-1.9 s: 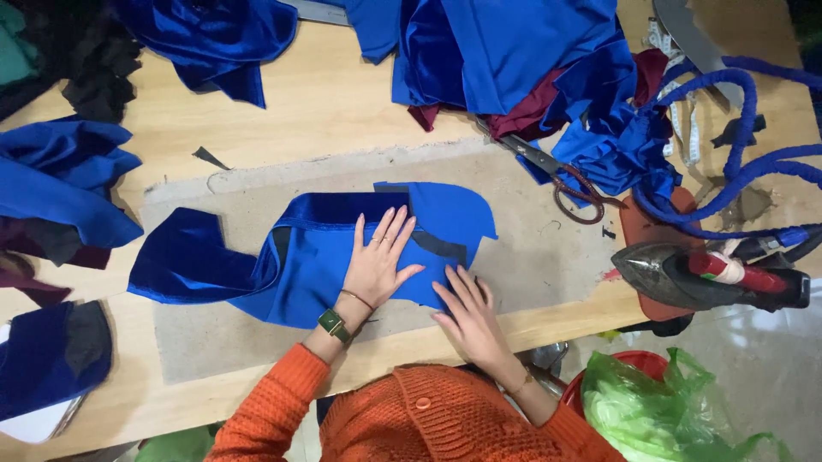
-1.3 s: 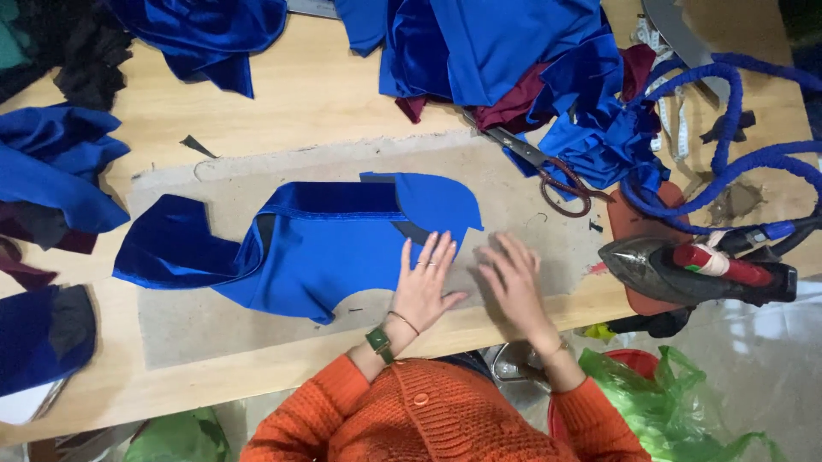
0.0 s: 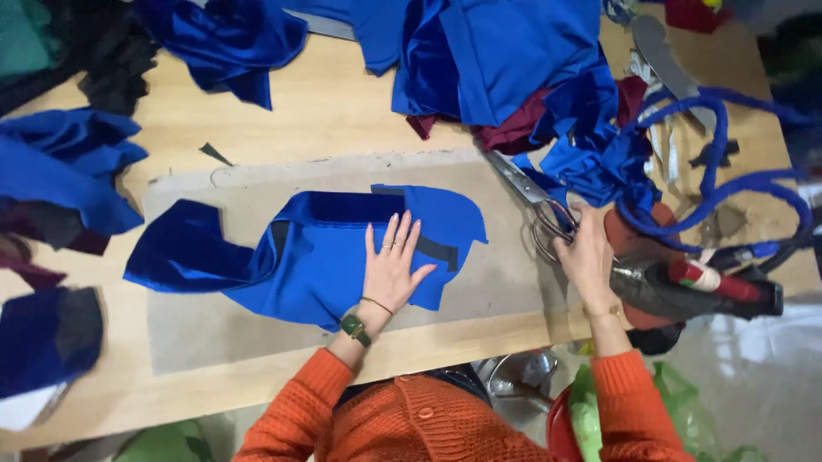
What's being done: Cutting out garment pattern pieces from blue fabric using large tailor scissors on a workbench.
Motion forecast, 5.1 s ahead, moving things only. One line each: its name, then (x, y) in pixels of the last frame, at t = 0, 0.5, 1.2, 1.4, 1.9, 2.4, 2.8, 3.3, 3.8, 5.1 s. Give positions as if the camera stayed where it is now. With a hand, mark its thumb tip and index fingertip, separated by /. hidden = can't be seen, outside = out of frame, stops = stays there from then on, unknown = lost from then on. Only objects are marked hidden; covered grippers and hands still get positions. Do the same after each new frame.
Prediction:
large tailor scissors: (538, 201) (493, 352) (441, 363) (436, 353) (429, 343) (430, 329) (429, 328) (444, 329) (508, 307) (522, 259)
left hand: (437, 267)/(420, 221) (428, 297)/(434, 293) (428, 295)/(428, 293) (426, 290)/(427, 288) (425, 290)/(426, 288) (424, 289)/(427, 287) (425, 291)/(426, 289) (429, 301)/(429, 291) (433, 278)/(427, 252) (459, 283)/(451, 263)
right hand: (558, 241)/(575, 207) (488, 393)/(474, 367) (456, 388)/(419, 359) (443, 376)/(422, 345) (430, 355)/(407, 343) (429, 335)/(408, 349) (428, 327)/(416, 338) (455, 330)/(425, 341) (523, 318)/(500, 320) (533, 268)/(507, 264)

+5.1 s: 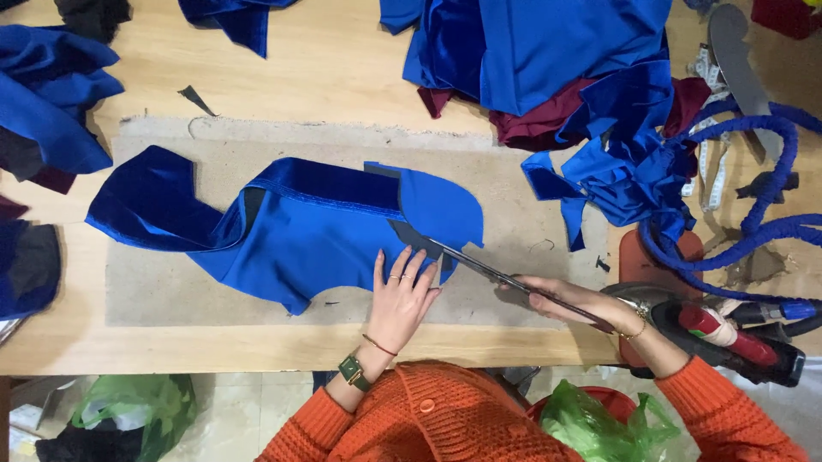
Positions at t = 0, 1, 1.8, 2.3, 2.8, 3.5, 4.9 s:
large tailor scissors: (511, 281) (500, 288) (485, 294) (480, 296) (478, 295) (463, 293) (433, 292)
left hand: (440, 288)/(436, 265) (438, 273)/(432, 264) (397, 230)/(395, 214) (395, 233)/(392, 215) (394, 233)/(391, 215) (389, 210)/(389, 207) (376, 194)/(375, 193)
right hand: (523, 292)/(498, 277) (512, 293)/(497, 293) (491, 298)/(477, 311) (486, 298)/(472, 313) (483, 300)/(472, 315) (466, 299)/(457, 318) (437, 301)/(422, 321)

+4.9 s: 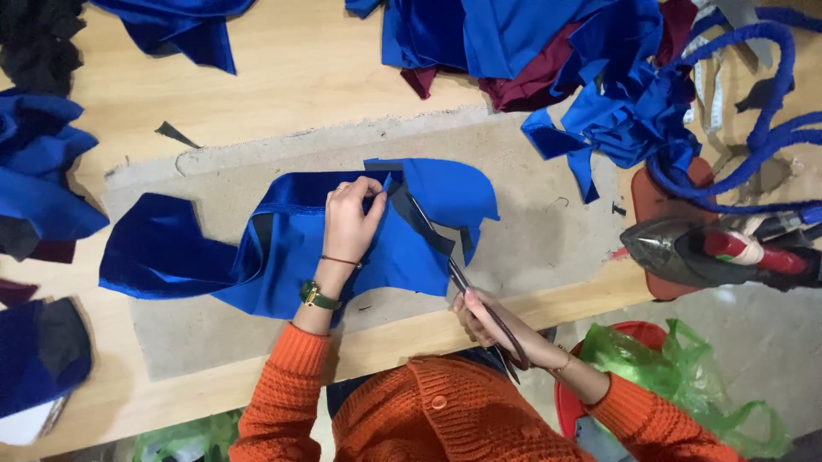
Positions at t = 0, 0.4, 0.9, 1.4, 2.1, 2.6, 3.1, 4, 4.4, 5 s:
large tailor scissors: (460, 280) (445, 286) (431, 287) (420, 284) (414, 277) (410, 271) (408, 260) (485, 184) (476, 168) (472, 164)
blue velvet garment bodice piece: (283, 250) (281, 250) (277, 248) (276, 246) (272, 246) (271, 243) (269, 240) (278, 248) (286, 255) (285, 253)
left hand: (381, 195)/(380, 195) (376, 190)/(372, 190) (373, 189)/(370, 187) (373, 190)/(370, 186) (371, 191)/(385, 180) (369, 190)/(383, 180) (368, 190)/(382, 179) (406, 226)/(394, 201) stops
right hand: (467, 288)/(455, 309) (442, 288)/(436, 318) (422, 290)/(418, 309) (412, 282)/(406, 304) (404, 279)/(401, 303) (400, 275)/(396, 301) (402, 264)/(396, 285) (500, 192)/(476, 190) (488, 176)/(466, 168) (484, 171)/(463, 166)

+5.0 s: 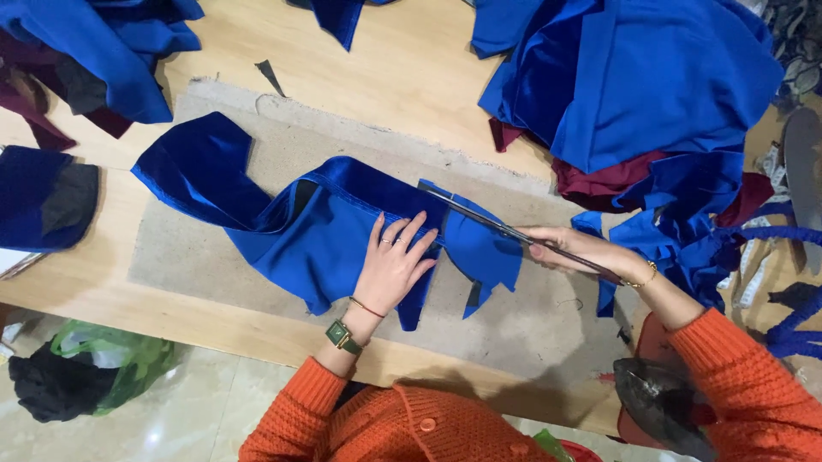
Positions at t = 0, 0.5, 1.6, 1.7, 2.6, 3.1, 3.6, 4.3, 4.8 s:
large tailor scissors: (516, 235) (516, 234) (543, 269) (541, 267) (516, 245) (518, 249) (538, 276) (506, 309) (494, 341)
blue velvet garment bodice piece: (312, 231) (313, 230) (291, 237) (287, 238) (290, 236) (291, 237) (290, 228) (288, 223) (270, 215)
left hand: (436, 260)/(436, 232) (437, 261)/(437, 231) (358, 245)/(360, 244) (348, 252)/(350, 251) (368, 256)/(385, 238) (367, 256)/(384, 238) (365, 255)/(384, 242) (359, 250)/(379, 240) (247, 170)/(238, 143)
right hand: (525, 248)/(506, 233) (517, 241)/(503, 243) (565, 253)/(566, 312) (560, 258)/(552, 299) (511, 256)/(502, 251) (510, 255)/(512, 265) (552, 286)/(531, 287) (516, 320)/(494, 343) (497, 356)/(472, 342)

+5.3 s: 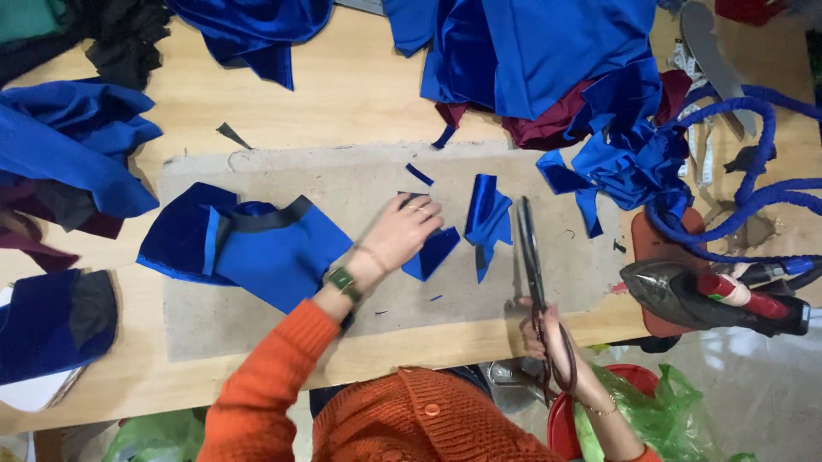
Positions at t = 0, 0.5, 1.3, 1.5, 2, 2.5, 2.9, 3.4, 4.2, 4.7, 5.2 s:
large tailor scissors: (538, 298) (529, 310) (516, 342) (506, 370) (480, 373) (478, 355) (485, 350) (492, 325) (497, 274) (491, 254) (479, 241)
curved collar piece with black interfacing: (428, 239) (411, 180) (413, 237) (416, 237) (423, 251) (422, 253) stops
curved blue fabric trimming: hidden hidden (418, 209) (421, 210) (428, 225) (425, 227) (423, 225) (420, 222) (417, 219) (411, 218) (410, 219)
left hand: (424, 231)/(443, 221) (408, 168)/(409, 173) (429, 269)/(429, 272) (426, 274)/(427, 277) (440, 294)/(444, 303) (441, 293)/(444, 304) (439, 293)/(445, 303) (440, 292)/(444, 303) (442, 292)/(450, 297) stops
right hand: (550, 308)/(515, 304) (542, 325)/(510, 316) (533, 354)/(503, 343) (532, 376)/(495, 362) (494, 382)/(459, 363) (489, 369)/(455, 360) (492, 360)/(473, 344) (498, 336)/(475, 331) (496, 287)/(485, 273) (494, 262)/(486, 266) (476, 251)/(474, 256)

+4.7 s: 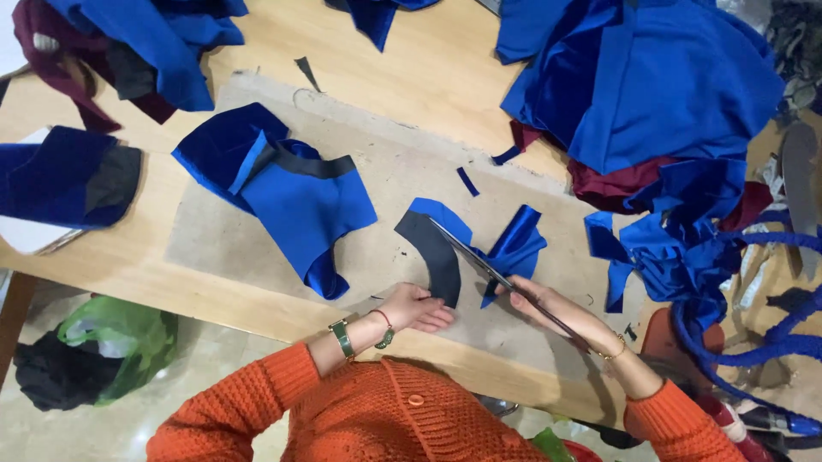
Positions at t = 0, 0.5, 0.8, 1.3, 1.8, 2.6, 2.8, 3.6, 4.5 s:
large tailor scissors: (506, 284) (500, 267) (496, 264) (578, 257) (576, 254) (578, 256) (577, 245) (580, 251) (595, 251)
curved collar piece with black interfacing: (437, 249) (436, 249) (436, 248) (431, 249) (425, 250) (429, 251) (425, 248) (410, 258) (417, 255)
rounded blue fabric offcut: (516, 248) (516, 248) (516, 248) (516, 248) (477, 233) (599, 237) (596, 235) hidden hidden
left hand: (444, 301)/(449, 307) (447, 300)/(449, 307) (446, 300)/(445, 302) (436, 295)/(438, 305) (432, 296)/(439, 307) (430, 291)/(431, 301) (422, 290)/(425, 299) (381, 303)/(393, 308) (414, 311)/(416, 310)
right hand: (506, 293)/(495, 294) (493, 275)/(489, 279) (486, 275)/(491, 280) (566, 287)/(594, 256) (447, 256)/(450, 247) (558, 266)/(587, 243) (571, 259)/(591, 239) (425, 242)/(421, 226) (592, 283)/(616, 268)

